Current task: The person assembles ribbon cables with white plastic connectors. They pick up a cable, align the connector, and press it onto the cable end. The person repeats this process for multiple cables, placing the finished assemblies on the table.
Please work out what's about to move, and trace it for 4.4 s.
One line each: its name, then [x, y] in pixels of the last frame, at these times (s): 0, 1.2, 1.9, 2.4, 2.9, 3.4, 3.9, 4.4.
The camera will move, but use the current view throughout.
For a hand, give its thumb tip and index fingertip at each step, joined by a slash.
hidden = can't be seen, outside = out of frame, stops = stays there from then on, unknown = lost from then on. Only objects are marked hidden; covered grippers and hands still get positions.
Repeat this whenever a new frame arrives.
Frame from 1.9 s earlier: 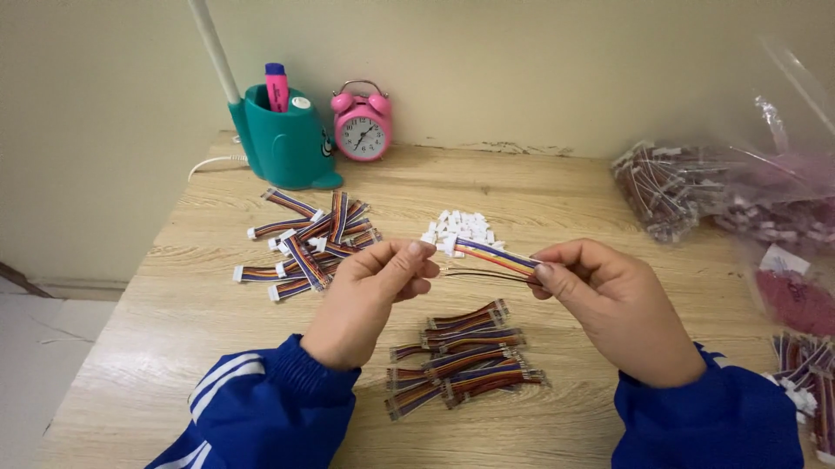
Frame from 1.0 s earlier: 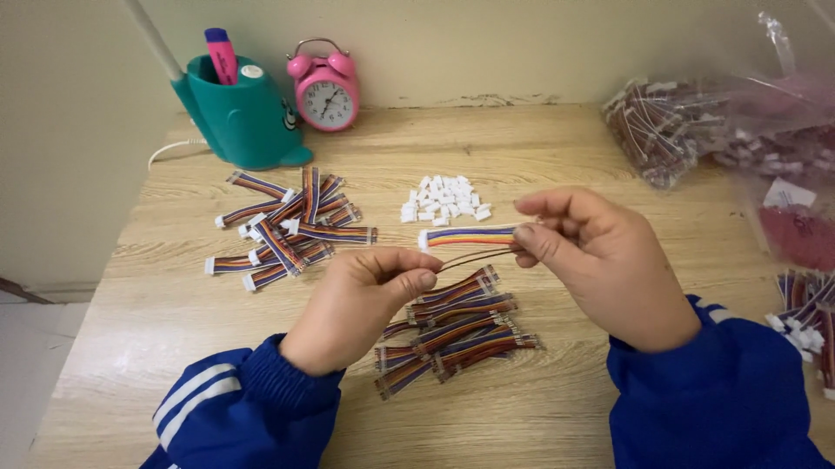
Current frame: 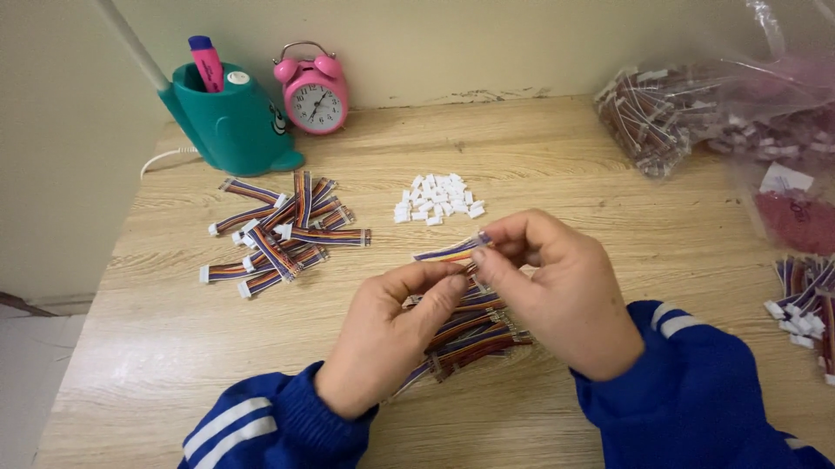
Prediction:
multicolored ribbon cable with white connector: [450, 253] [483, 237] [478, 232] [460, 273] [471, 278] [474, 275] [479, 275] [481, 278]
left hand: [461, 284]/[474, 274] [438, 280]/[441, 293] [441, 288]/[441, 304] [444, 293]/[440, 312] [445, 279]/[444, 316] [448, 287]/[446, 296] [453, 287]/[449, 295] [449, 285]/[441, 302]
right hand: [481, 256]/[483, 243] [519, 237]/[531, 226] [525, 224]/[531, 193] [475, 282]/[465, 269] [475, 282]/[490, 295] [475, 279]/[487, 290] [462, 285]/[471, 287] [466, 285]/[479, 291]

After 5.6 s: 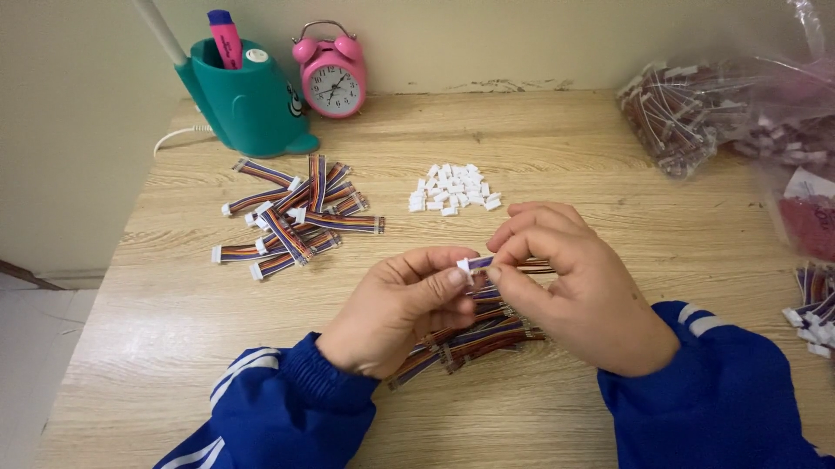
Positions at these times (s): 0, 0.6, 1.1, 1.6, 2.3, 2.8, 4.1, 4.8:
multicolored ribbon cable with white connector: [506, 264] [497, 267] [498, 269] [499, 268] [498, 268] [492, 263] [492, 283] [484, 266]
left hand: [461, 279]/[471, 260] [456, 282]/[467, 259] [457, 282]/[468, 262] [458, 282]/[469, 262] [459, 275]/[470, 256] [460, 271]/[469, 252] [460, 285]/[457, 277] [434, 258]/[442, 247]
right hand: [497, 273]/[504, 280] [495, 285]/[503, 296] [494, 284]/[504, 297] [497, 282]/[503, 293] [489, 281]/[497, 294] [480, 273]/[484, 276] [468, 294]/[472, 299] [495, 280]/[491, 273]

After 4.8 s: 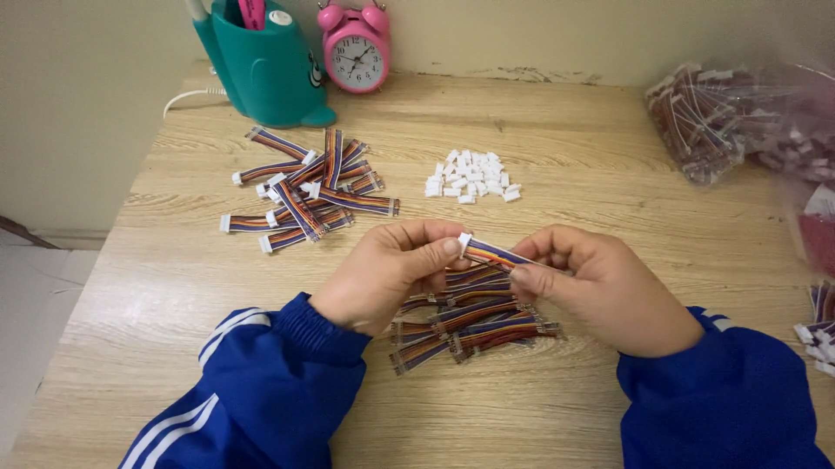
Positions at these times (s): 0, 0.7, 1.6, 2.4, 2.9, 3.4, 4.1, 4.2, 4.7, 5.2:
multicolored ribbon cable with white connector: [505, 259] [342, 163] [336, 188] stops
multicolored ribbon cable with bare terminals: [472, 311] [472, 311] [472, 311] [556, 282] [555, 260] [544, 262] [542, 274] [543, 275] [542, 285] [531, 280]
left hand: [457, 247]/[465, 236] [318, 160]/[312, 154] [456, 251]/[467, 230] [520, 293]/[524, 292] [513, 275]/[513, 291] [512, 275]/[509, 291] [513, 282]/[516, 292] [515, 287]/[523, 280] [508, 287]/[506, 297] [518, 283]/[509, 297]
right hand: [517, 275]/[513, 268] [521, 256]/[508, 246] [523, 302]/[523, 272] [573, 262]/[570, 251] [556, 272]/[553, 284] [548, 271]/[545, 282] [545, 262]/[548, 283] [549, 263]/[560, 289] [549, 266]/[556, 290] [530, 276]/[528, 290]

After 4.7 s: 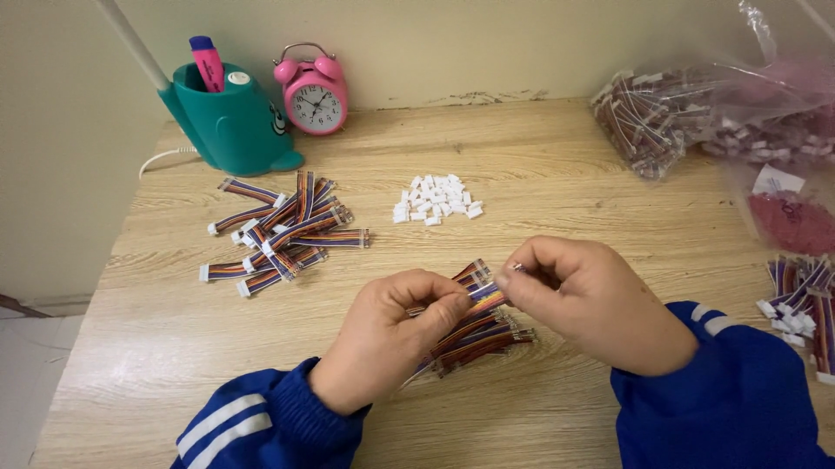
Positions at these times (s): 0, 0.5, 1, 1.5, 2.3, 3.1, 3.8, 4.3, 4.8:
left hand: [464, 302]/[465, 312] [471, 297]/[466, 312] [462, 295]/[462, 312] [454, 294]/[455, 308] [458, 297]/[447, 313] [456, 297]/[463, 308] [425, 264]/[449, 284] [456, 299]/[456, 303] [462, 302]/[458, 318]
right hand: [499, 278]/[509, 299] [482, 289]/[484, 303] [490, 280]/[502, 295] [514, 271]/[522, 289] [484, 294]/[497, 316] [482, 293]/[493, 312] [500, 291]/[507, 311] [492, 294]/[508, 313] [470, 303]/[472, 307]

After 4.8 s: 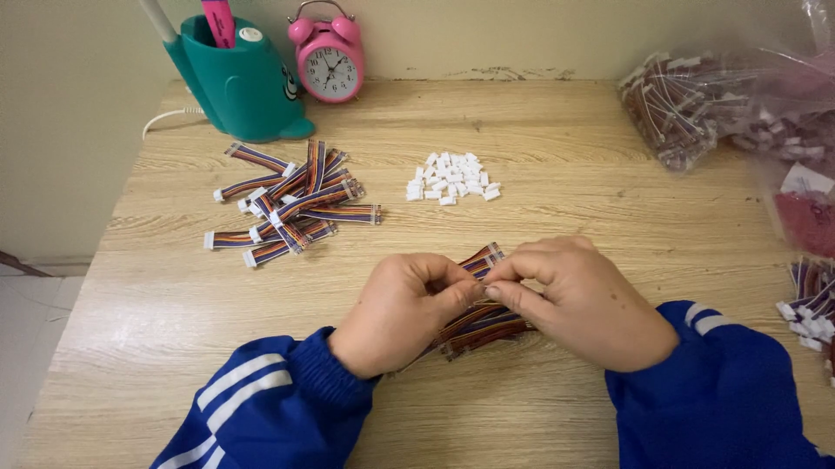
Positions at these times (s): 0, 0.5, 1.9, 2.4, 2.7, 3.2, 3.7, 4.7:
multicolored ribbon cable with bare terminals: [502, 288] [516, 272] [635, 217] [579, 248] [533, 273] [527, 282] [532, 284] [537, 284]
small white plastic connector: hidden hidden hidden hidden [478, 257] [478, 273] stops
left hand: [478, 286]/[473, 303] [431, 254]/[444, 249] [487, 200]/[488, 200] [486, 187]/[489, 192] [470, 248]/[480, 257] [467, 265]/[479, 273] [471, 268]/[484, 274] [471, 270]/[481, 281]
right hand: [489, 288]/[490, 293] [506, 260]/[499, 267] [627, 190]/[618, 207] [569, 228]/[563, 243] [513, 268]/[517, 282] [511, 275]/[515, 291] [513, 274]/[519, 286] [522, 276]/[530, 287]

